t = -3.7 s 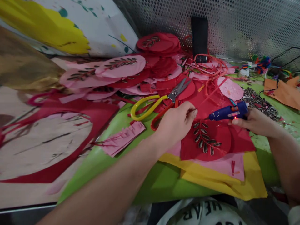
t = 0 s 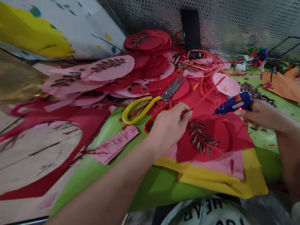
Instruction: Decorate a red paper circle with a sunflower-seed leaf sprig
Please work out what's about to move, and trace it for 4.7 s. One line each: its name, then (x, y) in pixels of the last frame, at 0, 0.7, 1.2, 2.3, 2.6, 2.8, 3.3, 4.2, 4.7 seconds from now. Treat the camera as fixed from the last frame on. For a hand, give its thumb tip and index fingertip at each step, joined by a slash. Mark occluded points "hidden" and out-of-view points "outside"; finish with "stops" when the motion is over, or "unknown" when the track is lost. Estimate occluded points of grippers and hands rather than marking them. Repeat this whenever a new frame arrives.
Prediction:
blue hot glue gun: (237, 104) (237, 106) (236, 109) (251, 84) (249, 84) (247, 85) (250, 84) stops
thin red paper strip: (208, 93) (207, 94) (207, 96) (209, 95) (209, 95) (209, 95) (213, 105) (208, 117) (208, 118)
left hand: (191, 113)/(191, 115) (191, 113)/(191, 116) (189, 113)/(188, 116) (191, 113)/(191, 115) (191, 113)/(190, 115) (191, 113)/(191, 116) (196, 116)/(194, 118) (189, 128)/(197, 130) (189, 128)/(199, 126)
right hand: (232, 112)/(242, 116) (232, 116)/(253, 120) (233, 118)/(246, 118) (245, 90)/(250, 82) (247, 87)/(246, 85) (242, 91)/(248, 85) (229, 107)/(221, 101) (223, 111)/(216, 114) (223, 111)/(215, 114)

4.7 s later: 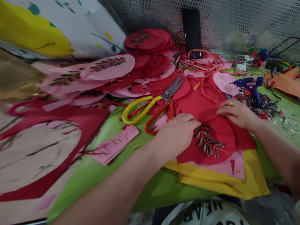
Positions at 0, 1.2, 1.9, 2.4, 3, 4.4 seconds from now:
thin red paper strip: (209, 118) (211, 118) (211, 119) (211, 119) (209, 119) (217, 116)
left hand: (189, 129)/(200, 126) (194, 127)/(202, 124) (195, 127)/(202, 124) (195, 127)/(202, 125) (191, 126)/(202, 123) (196, 115)/(182, 127)
right hand: (224, 112)/(216, 114) (224, 113)/(214, 116) (224, 114)/(213, 117) (222, 114)/(214, 118) (226, 115)/(213, 116) (220, 117)/(222, 118)

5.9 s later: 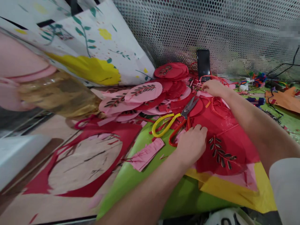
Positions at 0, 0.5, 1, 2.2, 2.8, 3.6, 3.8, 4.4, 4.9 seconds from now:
left hand: (202, 135)/(204, 136) (204, 132)/(202, 133) (204, 132)/(204, 132) stops
right hand: (205, 89)/(201, 90) (253, 107)/(247, 107) (269, 130)/(262, 127) (233, 116)/(230, 113) (240, 116)/(235, 115) (239, 116)/(233, 115) (240, 114)/(235, 110) (251, 117)/(247, 117) (257, 131)/(251, 132)

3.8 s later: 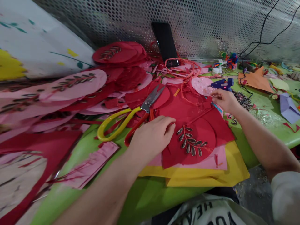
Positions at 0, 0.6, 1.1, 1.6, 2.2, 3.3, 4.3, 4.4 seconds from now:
blue hot glue gun: (224, 85) (224, 85) (224, 85) (224, 85) (224, 85) (224, 85) (231, 80) (229, 82)
tiny red paper scrap: hidden hidden (225, 115) (226, 114) (186, 118) (177, 122) (175, 124) (177, 126)
left hand: (171, 125)/(174, 123) (172, 125)/(175, 123) (172, 125)/(175, 123) (172, 125)/(174, 123) (183, 121)/(182, 122) (177, 122)/(176, 127) (175, 124)/(174, 129) (175, 125)/(174, 130)
right hand: (213, 100)/(208, 96) (222, 101)/(219, 102) (230, 114)/(226, 116) (229, 113)/(229, 115) (187, 115)/(189, 115) (197, 110)/(196, 105) (226, 88)/(227, 86) unknown

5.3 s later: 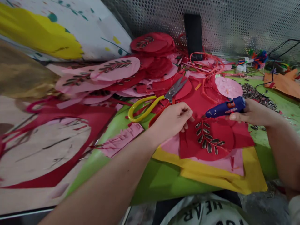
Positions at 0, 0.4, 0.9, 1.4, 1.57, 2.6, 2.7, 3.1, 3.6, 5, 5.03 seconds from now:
blue hot glue gun: (229, 108) (227, 109) (226, 109) (226, 109) (227, 109) (224, 109) (225, 108) (228, 108) (227, 107) (259, 79) (259, 80)
right hand: (227, 119)/(227, 117) (226, 120)/(226, 117) (223, 119)/(227, 117) (222, 120)/(228, 118) (222, 120)/(230, 117) (219, 119)/(231, 117) (220, 118)/(231, 117) (223, 119)/(227, 117) (221, 118)/(230, 116) (250, 84)/(253, 90) (251, 84)/(254, 91)

